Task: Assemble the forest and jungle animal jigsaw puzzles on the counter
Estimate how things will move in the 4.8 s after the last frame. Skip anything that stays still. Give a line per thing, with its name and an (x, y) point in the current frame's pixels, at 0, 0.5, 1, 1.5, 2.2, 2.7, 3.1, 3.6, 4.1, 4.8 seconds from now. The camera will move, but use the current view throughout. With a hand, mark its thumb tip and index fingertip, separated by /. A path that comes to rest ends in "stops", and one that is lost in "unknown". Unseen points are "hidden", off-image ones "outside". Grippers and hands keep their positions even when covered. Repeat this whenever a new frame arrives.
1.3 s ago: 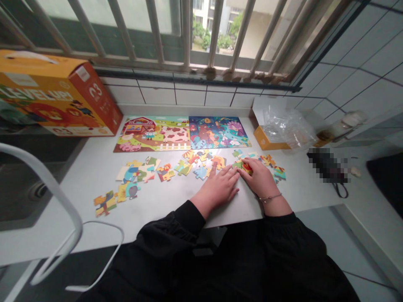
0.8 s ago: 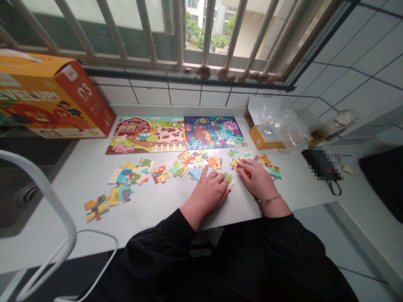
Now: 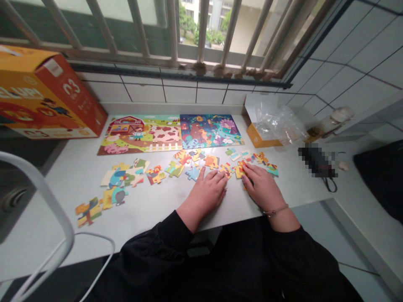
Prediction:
yellow and lime puzzle piece: hidden (248, 189) (248, 187) (248, 186) (240, 189) (233, 183) (234, 189) stops
grey, blue and yellow puzzle piece: hidden hidden hidden (266, 176) (250, 184) stops
left hand: (226, 189)/(229, 180) (225, 189)/(228, 182) (241, 191)/(241, 179) (245, 205)/(246, 196) (237, 202)/(237, 200) (229, 197)/(230, 196) (230, 211)/(231, 198) (157, 199)/(147, 180) (129, 190)/(113, 176) (139, 200)/(141, 189)
right hand: (243, 177)/(240, 168) (240, 167)/(240, 157) (252, 188)/(252, 176) (258, 174)/(259, 165) (248, 187)/(247, 180) (271, 200)/(271, 189) (261, 191)/(263, 177) (207, 209)/(205, 191) (208, 208)/(208, 193) (209, 208)/(209, 194)

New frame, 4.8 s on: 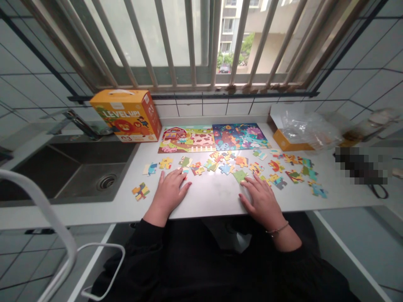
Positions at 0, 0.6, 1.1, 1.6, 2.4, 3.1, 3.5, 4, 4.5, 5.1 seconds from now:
blue puzzle piece with cream edge: (150, 169) (150, 169) (146, 166) (223, 194) (227, 189) (228, 186) (228, 186) (225, 185) (215, 184) (214, 184)
light blue and yellow puzzle piece: (225, 169) (225, 169) (225, 169) (225, 169) (225, 169) (225, 169) (225, 169) (224, 167) (228, 179) (232, 181)
left hand: (188, 182)/(188, 176) (157, 170)/(148, 168) (154, 167)/(142, 161) (224, 198)/(227, 188) (226, 195)/(230, 185) (223, 192)/(228, 184) (223, 193)/(228, 184) (219, 193)/(225, 185) (210, 190)/(216, 182) (209, 190)/(215, 182)
right hand: (242, 195)/(241, 184) (244, 194)/(242, 184) (244, 193)/(242, 185) (244, 192)/(242, 184) (311, 190)/(321, 188) (320, 194)/(322, 187) (263, 176)/(260, 171) (227, 171)/(226, 160) (237, 177)/(224, 174) (244, 179)/(231, 174)

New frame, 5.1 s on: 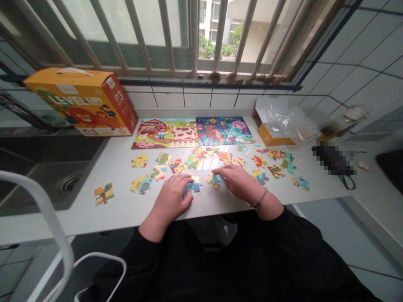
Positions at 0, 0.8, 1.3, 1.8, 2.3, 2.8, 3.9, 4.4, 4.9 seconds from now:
blue puzzle piece with cream edge: (194, 185) (199, 180) (209, 184) (208, 183) (209, 183) (209, 181) (208, 180) stops
light blue and yellow puzzle piece: (214, 180) (207, 196) (207, 207) (207, 199) (208, 199) (209, 197) (207, 195) hidden hidden
blue-grey and yellow puzzle piece: (301, 182) (301, 182) (301, 182) (301, 182) (301, 182) (301, 182) (220, 194) (216, 192) (217, 190)
left hand: (188, 191)/(195, 182) (195, 188)/(198, 181) (198, 191)/(209, 186) (199, 190)/(207, 187) (201, 193)/(208, 188) (209, 207)/(207, 192) (207, 203)/(207, 191) (207, 203)/(212, 195) (208, 203)/(216, 197)
right hand: (226, 178)/(213, 172) (212, 210)/(209, 203) (218, 219)/(206, 216) (215, 210)/(205, 207) (211, 212)/(206, 209) (246, 189)/(241, 184) (228, 203)/(220, 198) (226, 202)/(216, 198) (221, 205)/(216, 196)

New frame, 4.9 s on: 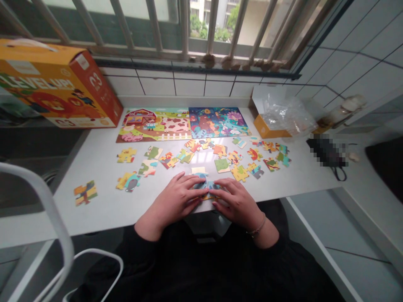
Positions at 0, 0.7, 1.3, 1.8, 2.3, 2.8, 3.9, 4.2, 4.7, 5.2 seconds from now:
cream, turquoise and green puzzle piece: (239, 142) (239, 142) (239, 142) (239, 142) (239, 142) (240, 141) (208, 175) (208, 176) (205, 173) (205, 173)
left hand: (200, 199)/(209, 193) (200, 200)/(207, 191) (200, 200)/(207, 192) (200, 200)/(207, 194) (201, 200)/(207, 194) (200, 199)/(205, 197) (200, 196)/(202, 188) stops
right hand: (215, 201)/(209, 192) (215, 200)/(207, 192) (214, 201)/(206, 192) (215, 201)/(210, 199) (217, 197)/(214, 197) (238, 145)/(243, 143) (207, 170)/(207, 168) (208, 174)/(208, 171) (212, 165)/(213, 166) (261, 164)/(260, 167)

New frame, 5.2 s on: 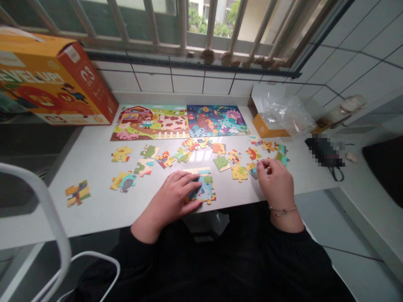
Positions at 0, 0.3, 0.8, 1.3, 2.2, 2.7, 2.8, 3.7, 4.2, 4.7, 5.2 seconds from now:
green puzzle piece with cream edge: (222, 164) (222, 164) (221, 167) (220, 174) (213, 170) (211, 170) (211, 170) (215, 170) stops
left hand: (200, 202)/(202, 188) (197, 197)/(201, 186) (196, 197)/(200, 187) (196, 196)/(199, 186) stops
right hand: (260, 164)/(259, 167) (222, 185)/(219, 178) (226, 171)/(222, 165) (219, 178)/(221, 170) (219, 175)/(208, 173) (218, 180)/(207, 174) (216, 181)/(207, 174) (257, 168)/(254, 164) (278, 159)/(287, 159) stops

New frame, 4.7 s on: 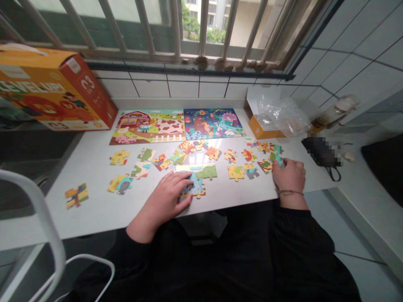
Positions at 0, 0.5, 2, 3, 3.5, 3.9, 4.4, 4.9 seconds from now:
green puzzle piece with brown markings: (146, 155) (146, 155) (151, 152) (219, 193) (218, 195) (215, 197) (256, 183) (281, 180)
left hand: (189, 195)/(194, 186) (190, 195)/(194, 186) (155, 153)/(146, 156) (218, 196)/(213, 200) (214, 195)/(213, 199) (207, 188)/(206, 189) (207, 197)/(211, 190) (206, 196)/(209, 189)
right hand: (275, 163)/(283, 160) (275, 163)/(283, 160) (276, 163)/(281, 161) (224, 188)/(222, 182) (223, 189)/(223, 190) (222, 197)/(227, 202) (260, 179)/(258, 177) (280, 173)/(284, 168)

